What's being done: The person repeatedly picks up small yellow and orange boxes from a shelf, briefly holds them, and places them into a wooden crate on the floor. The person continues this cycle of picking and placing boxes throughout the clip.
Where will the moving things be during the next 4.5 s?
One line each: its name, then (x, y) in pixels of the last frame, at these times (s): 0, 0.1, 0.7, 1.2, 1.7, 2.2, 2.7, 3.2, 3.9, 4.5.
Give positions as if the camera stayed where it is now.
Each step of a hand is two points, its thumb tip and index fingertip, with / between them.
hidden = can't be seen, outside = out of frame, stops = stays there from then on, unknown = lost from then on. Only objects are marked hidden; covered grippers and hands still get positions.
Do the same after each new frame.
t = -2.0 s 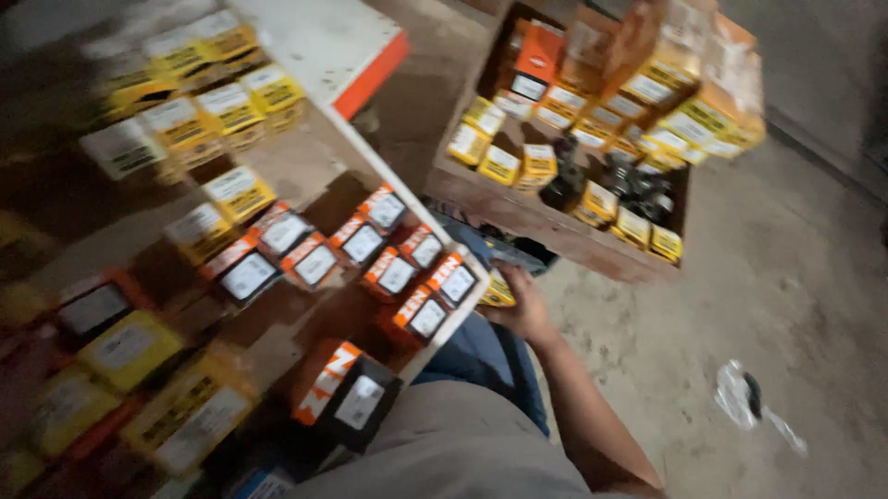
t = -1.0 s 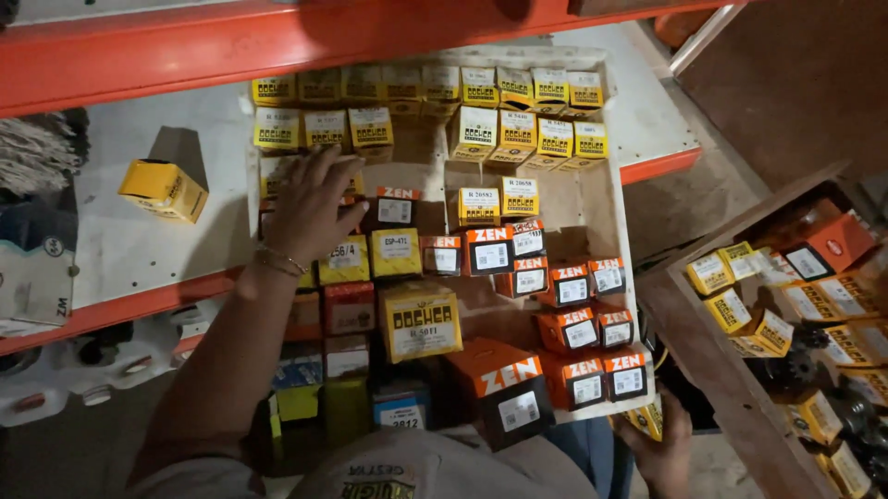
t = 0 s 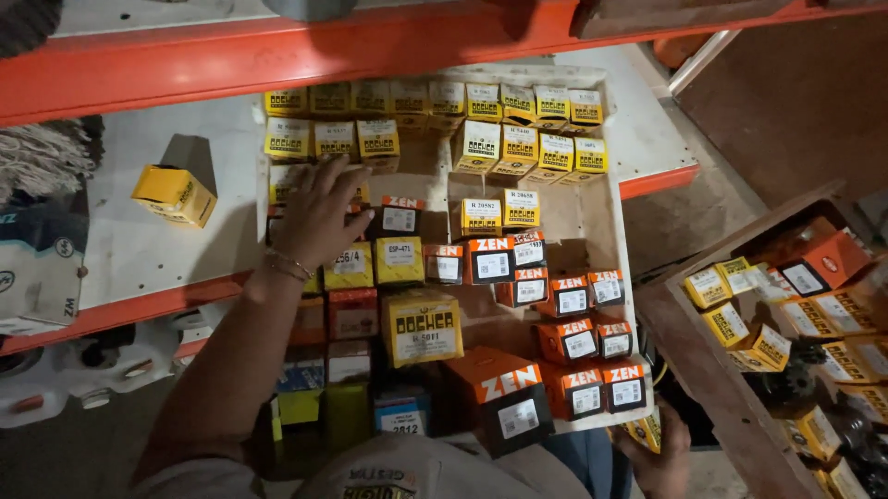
small yellow parts box: (644, 431) (644, 432) (640, 430) (654, 432) (824, 395) (805, 380) (815, 377) (783, 362) (767, 373) (753, 383)
yellow Docher box with white label: (377, 143) (377, 143) (377, 143) hidden hidden hidden hidden hidden (399, 145) (435, 143)
left hand: (371, 213)/(368, 169) (370, 213)/(369, 169) (381, 197)/(373, 149) (391, 160)/(382, 130) (374, 168)/(389, 118) (379, 166)/(391, 121) (373, 166)/(394, 119) (383, 165)/(395, 122) (395, 149)/(402, 146) (366, 156)/(360, 146)
right hand: (616, 431)/(659, 395) (615, 432)/(660, 396) (609, 429)/(638, 400) (615, 430)/(655, 405) (769, 386)/(840, 373) (771, 377)/(833, 371) (775, 375)/(838, 362) (738, 347)/(794, 346) (706, 325)/(734, 309) (716, 342)/(724, 335)

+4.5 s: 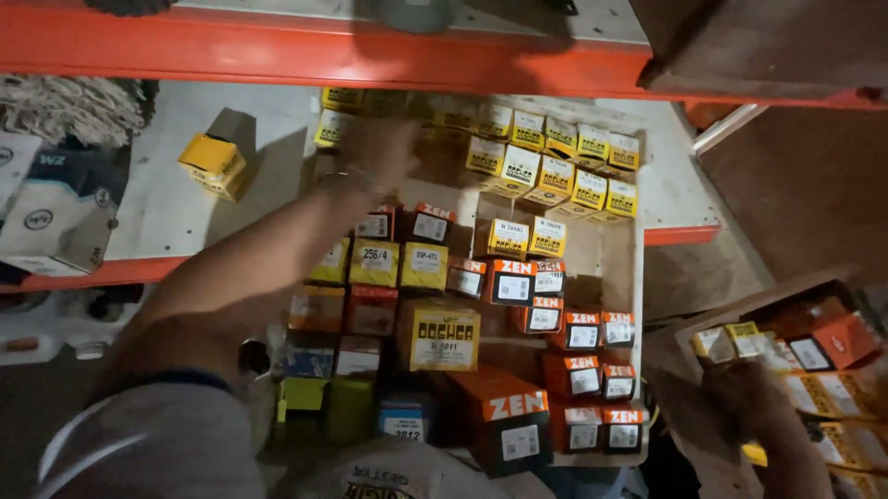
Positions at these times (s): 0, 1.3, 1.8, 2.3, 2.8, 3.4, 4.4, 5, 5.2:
small yellow box with white label: hidden hidden (783, 371) (545, 300) (406, 134) (417, 147) (412, 153) hidden hidden
left hand: (414, 161)/(410, 150) (401, 169)/(391, 116) (366, 210)/(366, 184) (538, 377)/(539, 290) (415, 129)/(376, 149) (419, 144)/(371, 161) (419, 138)/(379, 173) (423, 160)/(413, 144) (400, 156)/(400, 114)
right hand: (715, 398)/(724, 393) (736, 409)/(710, 388) (812, 408)/(819, 370) (548, 357)/(577, 314) (577, 408)/(600, 360) (626, 454)/(665, 400) (608, 463)/(638, 406) (594, 462)/(620, 400) (593, 467)/(618, 404)

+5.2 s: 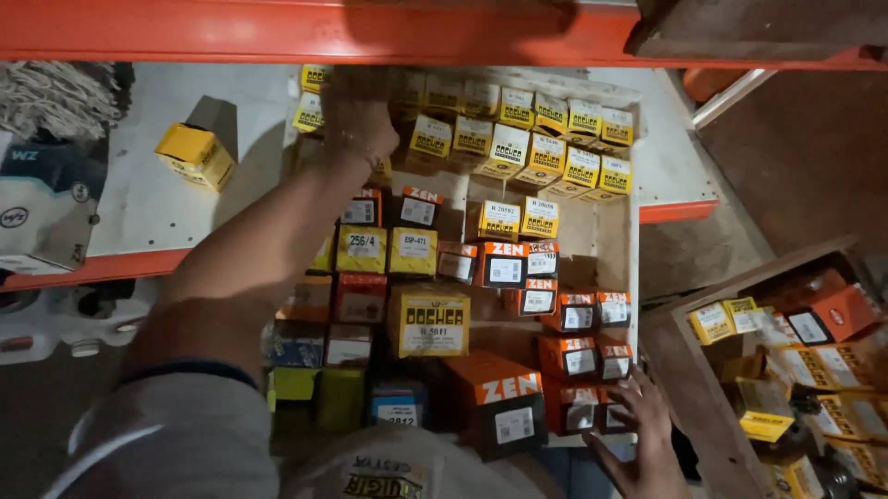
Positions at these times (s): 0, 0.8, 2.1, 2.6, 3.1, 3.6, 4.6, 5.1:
yellow Docher box with white label: (429, 140) (437, 140) (410, 126) stops
left hand: (386, 134)/(384, 90) (437, 176)/(456, 128) (378, 132)/(380, 108) (411, 157)/(445, 121) (466, 167)/(500, 120) (460, 152)/(479, 141) (477, 174)/(510, 130) (497, 182)/(540, 133)
right hand: (589, 442)/(614, 379) (596, 457)/(621, 399) (599, 463)/(615, 408) (601, 464)/(619, 414) (602, 468)/(613, 419) (601, 482)/(612, 434) (603, 482)/(615, 435) (605, 491)/(622, 442)

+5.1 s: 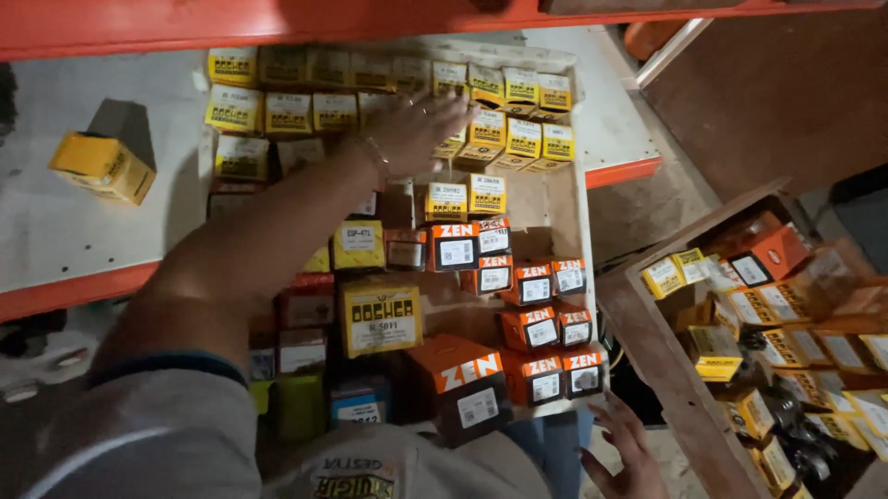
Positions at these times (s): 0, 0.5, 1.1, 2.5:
left hand: (439, 166)/(476, 111) (248, 213)/(230, 144) (299, 236)/(284, 180) (449, 203)/(507, 204)
right hand: (581, 456)/(593, 407) (579, 435)/(583, 392) (558, 430)/(563, 426) (519, 437)/(532, 414)

